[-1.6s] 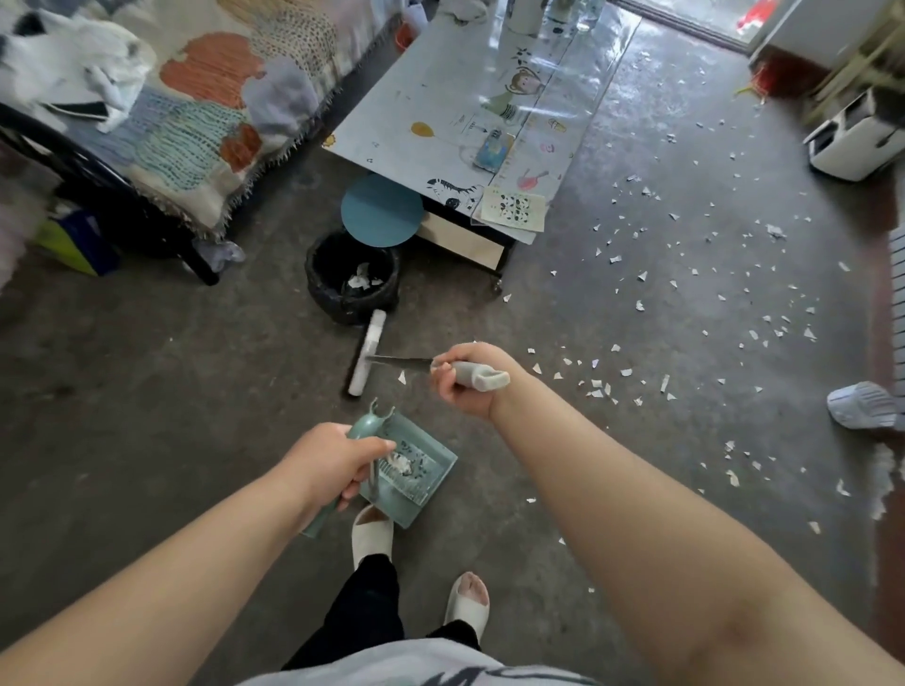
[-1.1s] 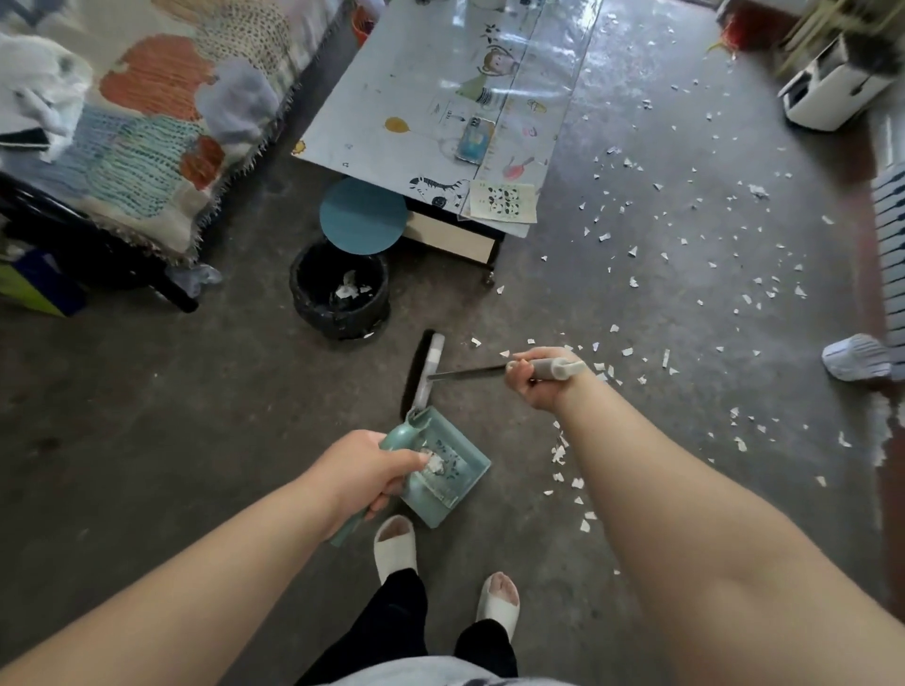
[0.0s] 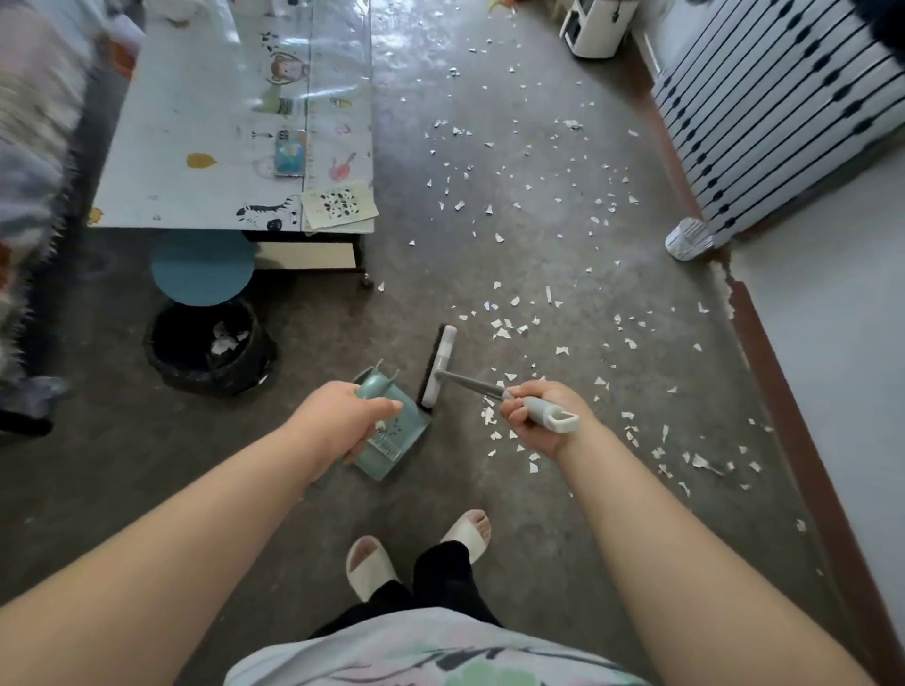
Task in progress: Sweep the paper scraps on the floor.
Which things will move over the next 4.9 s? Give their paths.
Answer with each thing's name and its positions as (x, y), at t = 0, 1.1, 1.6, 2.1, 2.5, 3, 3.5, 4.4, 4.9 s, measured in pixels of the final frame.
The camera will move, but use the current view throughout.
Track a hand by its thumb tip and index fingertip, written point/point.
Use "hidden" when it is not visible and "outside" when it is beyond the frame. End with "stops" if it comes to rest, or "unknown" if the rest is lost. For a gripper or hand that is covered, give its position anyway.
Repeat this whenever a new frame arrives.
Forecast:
white long-handled broom: (464, 380) (715, 410) (731, 428) (641, 448) (591, 346) (609, 346) (563, 295) (639, 309) (709, 435)
green long-handled dustpan: (385, 427) (636, 390) (643, 356) (592, 296) (545, 265) (522, 247) (519, 230) (554, 246) (613, 268)
white paper scraps: (509, 417) (696, 440) (679, 408) (645, 381) (586, 305) (593, 264) (567, 281) (541, 264) (541, 264)
left hand: (399, 405)/(381, 422) (641, 354)/(631, 361) (667, 329)/(647, 325) (625, 284)/(605, 264) (582, 257)/(559, 241) (561, 241)/(544, 228) (545, 224)/(528, 208) (575, 240)/(562, 219) (631, 260)/(616, 239)
right hand: (509, 398)/(511, 392) (735, 406)/(744, 404) (732, 432)/(750, 432) (633, 447)/(642, 434) (579, 368)/(589, 364) (575, 360)/(585, 357) (541, 304)/(552, 301) (607, 335)/(617, 329) (677, 425)/(701, 425)

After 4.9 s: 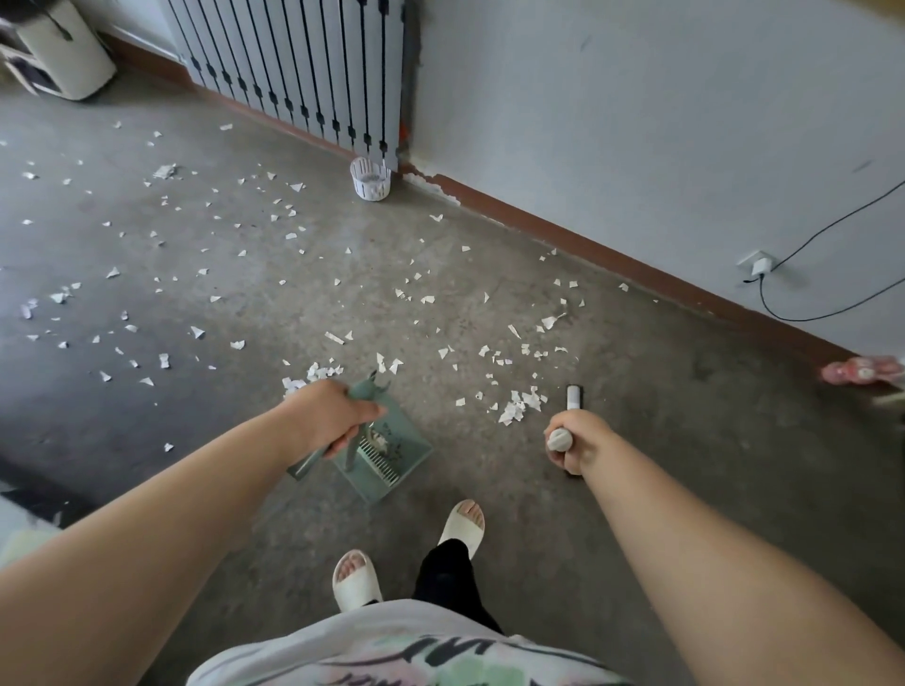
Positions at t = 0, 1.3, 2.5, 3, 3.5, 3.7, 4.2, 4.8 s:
white long-handled broom: (573, 420) (435, 355) (689, 386) (689, 387) (621, 344) (575, 315) (455, 264) (505, 228)
green long-handled dustpan: (378, 450) (423, 422) (564, 369) (576, 367) (543, 330) (518, 309) (453, 279) (434, 255)
white paper scraps: (314, 379) (337, 375) (370, 353) stops
left hand: (380, 410)/(349, 431) (423, 392)/(398, 411) (552, 348)/(541, 354) (570, 341)/(557, 348) (538, 305)/(524, 308) (519, 288)/(504, 289) (462, 252)/(443, 254) (448, 224)/(428, 228)
right hand: (550, 439)/(559, 414) (471, 396)/(476, 387) (669, 412)/(686, 392) (639, 410)/(653, 405) (607, 396)/(608, 387) (575, 366)/(582, 356) (507, 316)/(498, 313) (518, 285)/(520, 272)

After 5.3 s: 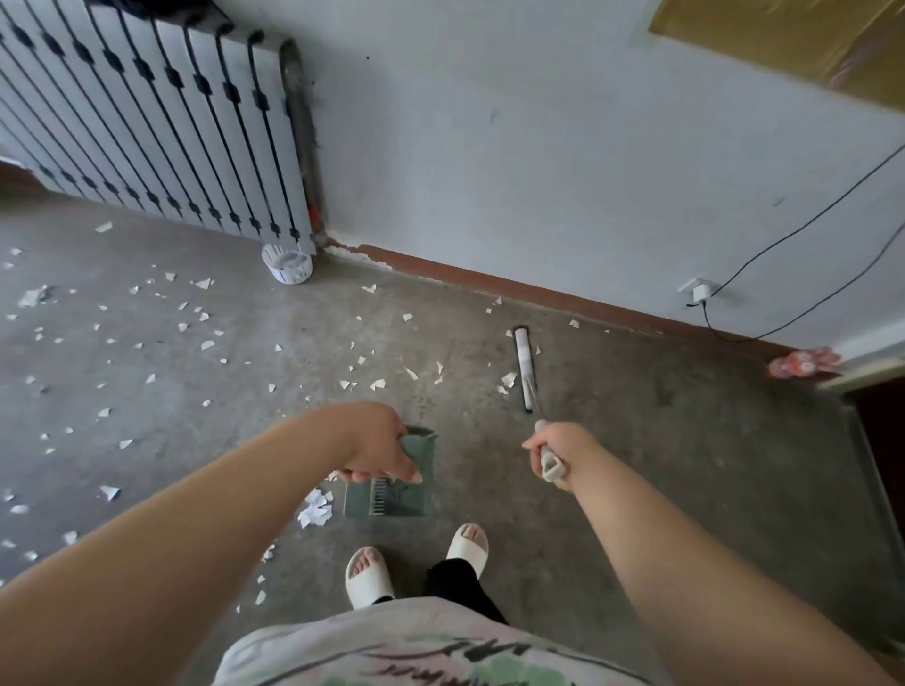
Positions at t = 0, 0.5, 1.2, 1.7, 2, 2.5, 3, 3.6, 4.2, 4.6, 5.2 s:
white long-handled broom: (532, 392) (605, 393) (529, 354) (442, 355) (467, 333) (604, 324) (657, 309) (680, 291) (652, 285) (609, 283) (551, 278)
green long-handled dustpan: (392, 477) (429, 439) (466, 394) (461, 404) (467, 400) (504, 372) (544, 340) (568, 309) (570, 298) (565, 306) (532, 313)
left hand: (420, 478)/(395, 470) (455, 440)/(430, 435) (485, 410)/(459, 409) (480, 417)/(461, 412) (487, 410)/(461, 408) (521, 385)/(498, 377) (560, 349)/(536, 347) (575, 323)/(562, 316) (575, 312)/(563, 307) (570, 320)/(558, 315) (541, 316)/(527, 313)
right hand: (530, 453)/(543, 451) (587, 429)/(599, 415) (539, 408)/(538, 406) (488, 401)/(488, 390) (507, 385)/(497, 373) (588, 367)/(588, 359) (637, 343)/(650, 330) (654, 321)/(658, 310) (640, 325)/(646, 316) (609, 336)/(613, 328) (586, 323)/(574, 318)

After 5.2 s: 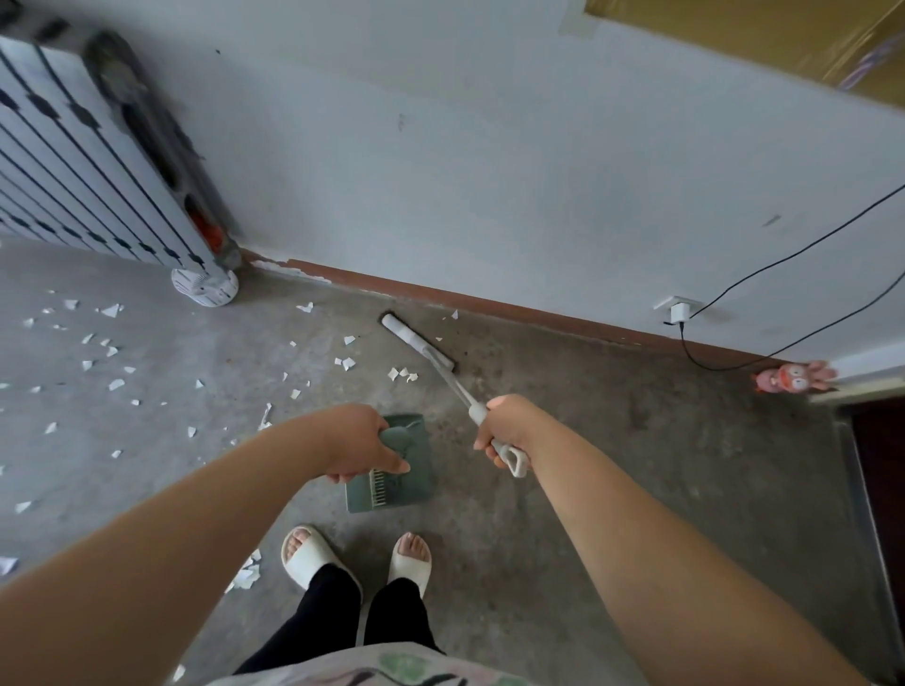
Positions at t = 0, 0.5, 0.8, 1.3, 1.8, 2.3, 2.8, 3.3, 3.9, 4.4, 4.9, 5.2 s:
white long-handled broom: (445, 375) (469, 363) (400, 359) (403, 346) (332, 358) (232, 344) (254, 317) (255, 285) (265, 287) (289, 301) (153, 419) (68, 449)
green long-handled dustpan: (390, 461) (330, 445) (306, 449) (281, 458) (237, 469) (174, 473) (133, 445) (182, 409) (249, 388) (258, 407) (194, 484) (143, 524)
white paper scraps: (246, 571) (246, 571) (246, 571) (246, 571) (246, 571) (246, 571) (246, 571) (246, 571) (246, 571) (246, 571) (246, 571) outside
left hand: (405, 465)/(382, 463) (340, 466)/(309, 467) (324, 468)/(294, 467) (296, 472)/(264, 473) (251, 488)/(219, 487) (185, 487)/(162, 488) (148, 472)/(111, 476) (206, 419)/(179, 433) (271, 385)/(238, 401) (279, 404)/(247, 422) (215, 475)/(175, 497) (161, 519)/(133, 541)
right hand: (485, 445)/(477, 425) (471, 409)/(470, 403) (436, 429)/(428, 414) (420, 414)/(403, 398) (337, 394)/(338, 377) (255, 364)/(258, 351) (285, 357)/(273, 350) (299, 303)/(289, 298) (331, 284)/(325, 278) (322, 331)/(316, 328) (223, 415)/(210, 405) (171, 444)/(159, 442)

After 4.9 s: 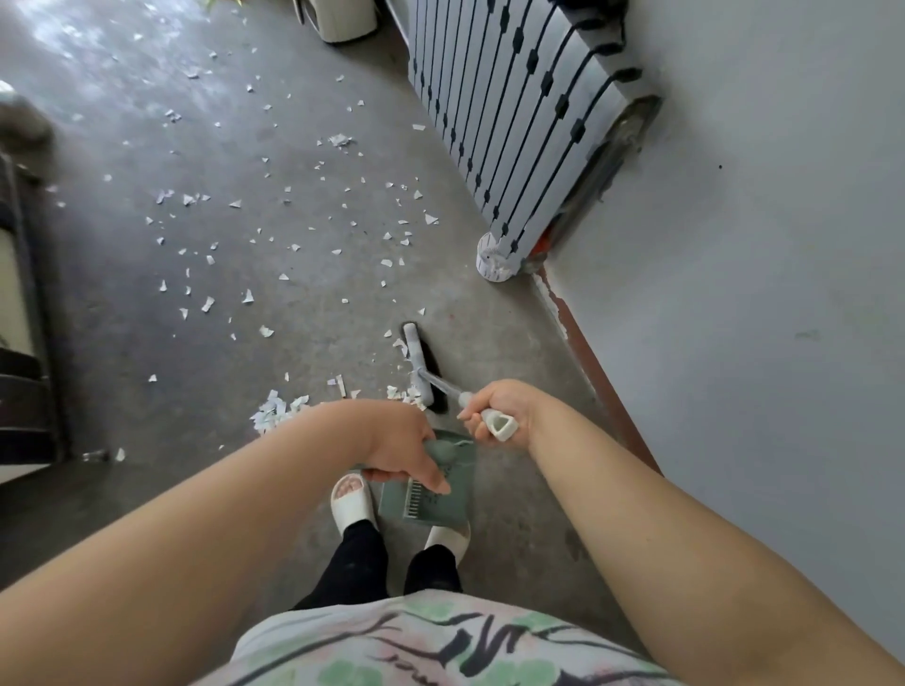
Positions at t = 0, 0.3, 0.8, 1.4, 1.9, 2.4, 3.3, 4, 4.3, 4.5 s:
white long-handled broom: (436, 380) (387, 353) (384, 356) (294, 312) (391, 291) (366, 279) (438, 182) (409, 184) (436, 158) (466, 153)
green long-handled dustpan: (431, 478) (383, 463) (332, 427) (272, 413) (257, 360) (272, 333) (386, 257) (414, 231) (433, 219) (440, 208)
white paper scraps: (279, 412) (310, 390) (270, 369) (214, 338) (338, 446) stops
left hand: (447, 488)/(414, 471) (395, 477)/(367, 465) (343, 463)/(314, 450) (290, 422)/(258, 412) (275, 386)/(242, 378) (292, 344)/(258, 342) (395, 266)/(368, 273) (422, 239)/(398, 244) (438, 222)/(416, 228) (445, 215)/(424, 219)
right hand: (469, 423)/(472, 412) (429, 411)/(427, 404) (391, 395)/(392, 386) (332, 354)/(332, 342) (399, 337)/(395, 329) (363, 317)/(358, 308) (434, 240)/(431, 228) (444, 218)/(441, 208) (464, 210)/(463, 196) (484, 208)/(481, 194)

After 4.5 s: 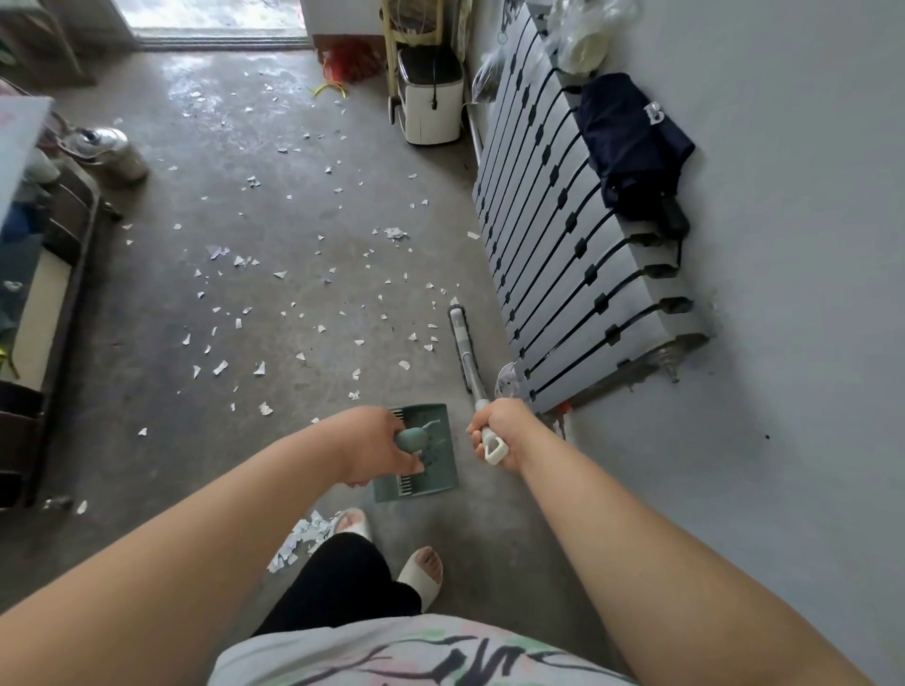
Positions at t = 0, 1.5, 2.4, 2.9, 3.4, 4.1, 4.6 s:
white long-handled broom: (471, 371) (423, 236) (371, 236) (449, 199) (419, 200) (414, 178) (378, 217)
green long-handled dustpan: (416, 453) (354, 287) (334, 272) (359, 256) (376, 249) (384, 248) (359, 272)
left hand: (419, 464)/(394, 462) (365, 294)/(343, 293) (357, 279)/(330, 277) (370, 253)/(350, 265) (385, 246)/(367, 258) (394, 245)/(377, 257) (367, 270)/(350, 278)
right hand: (477, 435)/(476, 422) (430, 298)/(429, 286) (400, 281)/(400, 267) (453, 240)/(450, 227) (433, 227)/(431, 213) (431, 209)/(427, 197) (391, 226)/(381, 213)

